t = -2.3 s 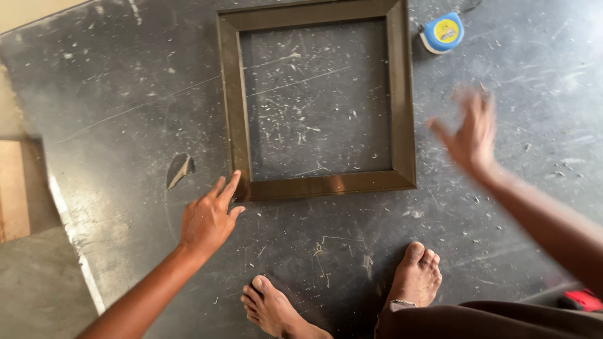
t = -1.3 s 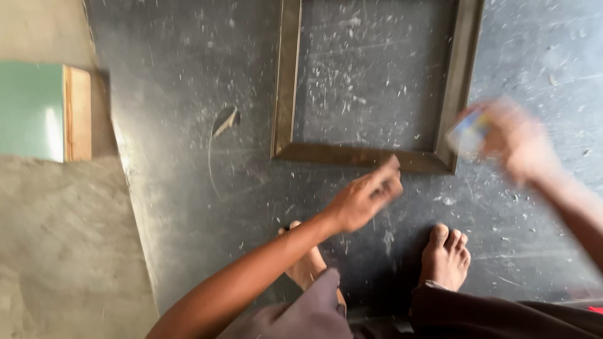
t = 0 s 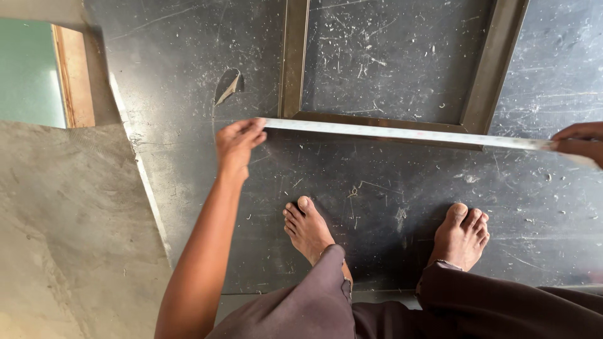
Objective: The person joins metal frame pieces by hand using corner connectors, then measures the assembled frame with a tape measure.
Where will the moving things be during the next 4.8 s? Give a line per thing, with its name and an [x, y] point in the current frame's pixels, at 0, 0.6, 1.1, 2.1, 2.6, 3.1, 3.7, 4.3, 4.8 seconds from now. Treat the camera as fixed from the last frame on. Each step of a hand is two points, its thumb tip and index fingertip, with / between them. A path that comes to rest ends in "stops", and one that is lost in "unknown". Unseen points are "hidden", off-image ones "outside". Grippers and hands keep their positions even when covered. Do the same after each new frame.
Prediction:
blue and white tape measure: [579, 153] [595, 144] outside outside outside outside outside [531, 46] [435, 152]
left hand: [259, 121]/[257, 121] [275, 120]/[271, 118] [277, 115]/[275, 114] [254, 48]/[254, 51] outside outside outside outside [393, 158]/[414, 104]
right hand: [514, 163]/[523, 160] [540, 149]/[545, 144] [561, 151]/[564, 146] [471, 188]/[478, 182] [439, 211]/[443, 206] [433, 219]/[437, 212] [430, 216]/[433, 210] [436, 201]/[441, 193] [422, 149]/[421, 123]

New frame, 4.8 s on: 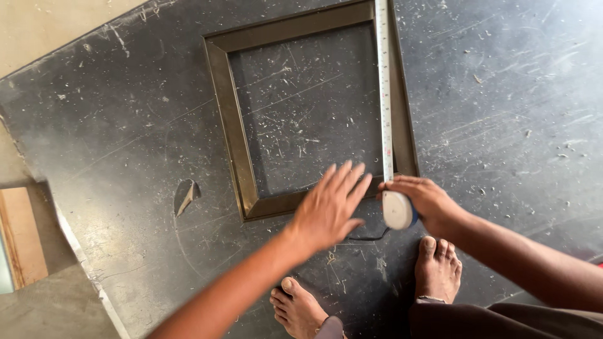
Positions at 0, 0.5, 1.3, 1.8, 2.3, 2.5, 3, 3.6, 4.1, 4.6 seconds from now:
blue and white tape measure: [399, 209] [413, 199] [409, 236] [418, 237] [421, 236] [421, 236] [382, 236] [309, 256] [284, 267] [280, 266]
left hand: [366, 222]/[367, 171] [334, 212]/[349, 191] [332, 207]/[347, 187] [331, 205]/[346, 188] [330, 206]/[346, 187] [330, 206]/[345, 188] [323, 215]/[335, 192] [257, 221]/[232, 198] stops
right hand: [388, 204]/[379, 182] [401, 174]/[392, 179] [405, 213]/[398, 217] [409, 212]/[403, 217] [411, 212]/[405, 216] [412, 213]/[405, 217] [374, 214]/[368, 213] [296, 235]/[295, 239] [277, 246]/[276, 251] [273, 246]/[272, 252]

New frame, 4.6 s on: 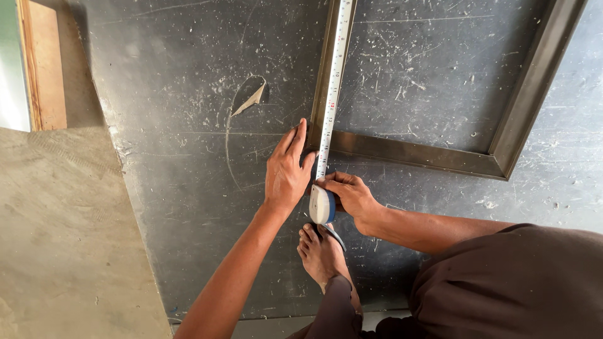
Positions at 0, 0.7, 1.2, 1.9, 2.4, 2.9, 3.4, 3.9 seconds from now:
blue and white tape measure: [322, 203] [321, 204] [313, 203] [391, 213] [514, 149] [512, 125] [509, 131] [507, 135]
left hand: [314, 153]/[301, 119] [313, 154]/[301, 120] [306, 151]/[298, 117] [335, 153]/[332, 125] [395, 140]/[376, 97] [378, 152]/[376, 111] [376, 150]/[381, 112] [371, 145]/[364, 105]
right hand: [321, 180]/[317, 187] [321, 182]/[317, 187] [316, 179]/[312, 185] [394, 186]/[386, 191] [502, 134]/[492, 131] [501, 116]/[486, 112] [501, 123]/[482, 117] [499, 115]/[502, 111]

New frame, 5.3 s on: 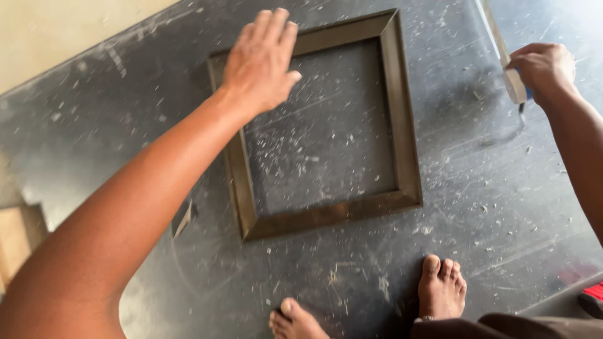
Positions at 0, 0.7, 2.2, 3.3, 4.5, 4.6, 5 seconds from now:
blue and white tape measure: [518, 85] [495, 96] stops
left hand: [295, 71]/[283, 19] [340, 52]/[339, 10] [226, 99]/[170, 52] [217, 113]/[179, 93] [238, 125]/[189, 104] [277, 173]/[242, 139] [369, 239]/[364, 204]
right hand: [509, 70]/[512, 59] [402, 63]/[419, 29] [481, 102]/[497, 78] [250, 82]/[224, 58] unknown

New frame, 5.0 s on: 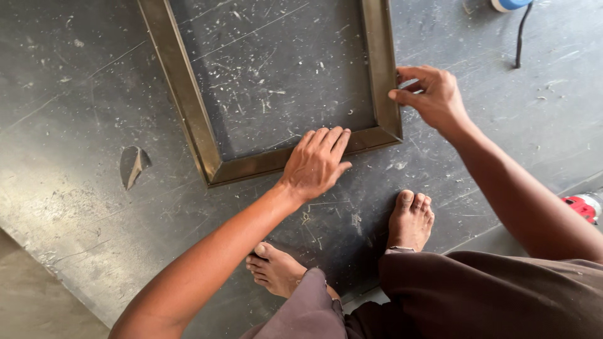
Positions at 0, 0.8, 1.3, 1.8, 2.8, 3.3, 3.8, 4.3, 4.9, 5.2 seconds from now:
blue and white tape measure: [510, 4] [510, 4] [510, 4] [510, 4] [367, 152] [486, 187] [475, 200] [472, 191] [474, 185] [471, 183]
left hand: [349, 167]/[345, 129] [347, 158]/[344, 128] [362, 172]/[354, 115] [366, 161]/[355, 121] [349, 148]/[342, 139] [166, 30]/[173, 30] outside outside outside outside
right hand: [394, 94]/[397, 70] [393, 101]/[396, 77] [471, 24]/outside [468, 3]/outside [364, 159]/[365, 128] [459, 159]/[454, 162] [455, 176]/[452, 178] [451, 173]/[447, 179] [446, 171]/[441, 175] [446, 168]/[440, 173]

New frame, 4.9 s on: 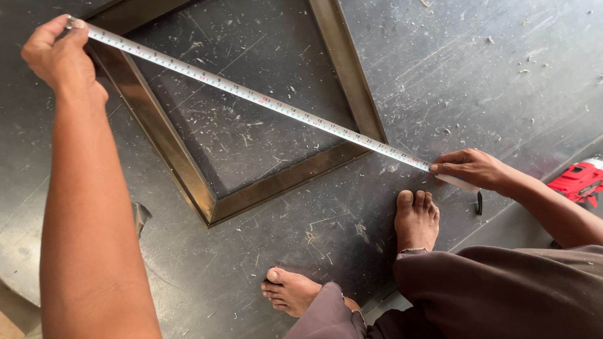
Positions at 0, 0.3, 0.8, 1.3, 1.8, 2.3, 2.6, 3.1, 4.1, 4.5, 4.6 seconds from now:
blue and white tape measure: [458, 180] [455, 179] [455, 176] [455, 177] [455, 176] [455, 176] [456, 178] [361, 228] [211, 330] [203, 325] [198, 334]
left hand: [80, 27]/[68, 15] [75, 24]/[64, 15] [72, 20]/[61, 11] [72, 17]/[60, 7] [72, 18]/[61, 10] [70, 17]/[59, 9] [70, 21]/[63, 14] [320, 198]/[251, 146] [214, 296]/[231, 296] [211, 293]/[227, 287] [206, 298]/[223, 297]
right hand: [435, 168]/[432, 172] [434, 165]/[431, 170] [433, 163]/[430, 165] [433, 164]/[429, 166] [433, 164]/[431, 167] [433, 164]/[431, 168] [436, 166]/[432, 170] [342, 203]/[338, 207] [248, 112]/[245, 119] [250, 117]/[253, 124] [252, 110]/[253, 116]

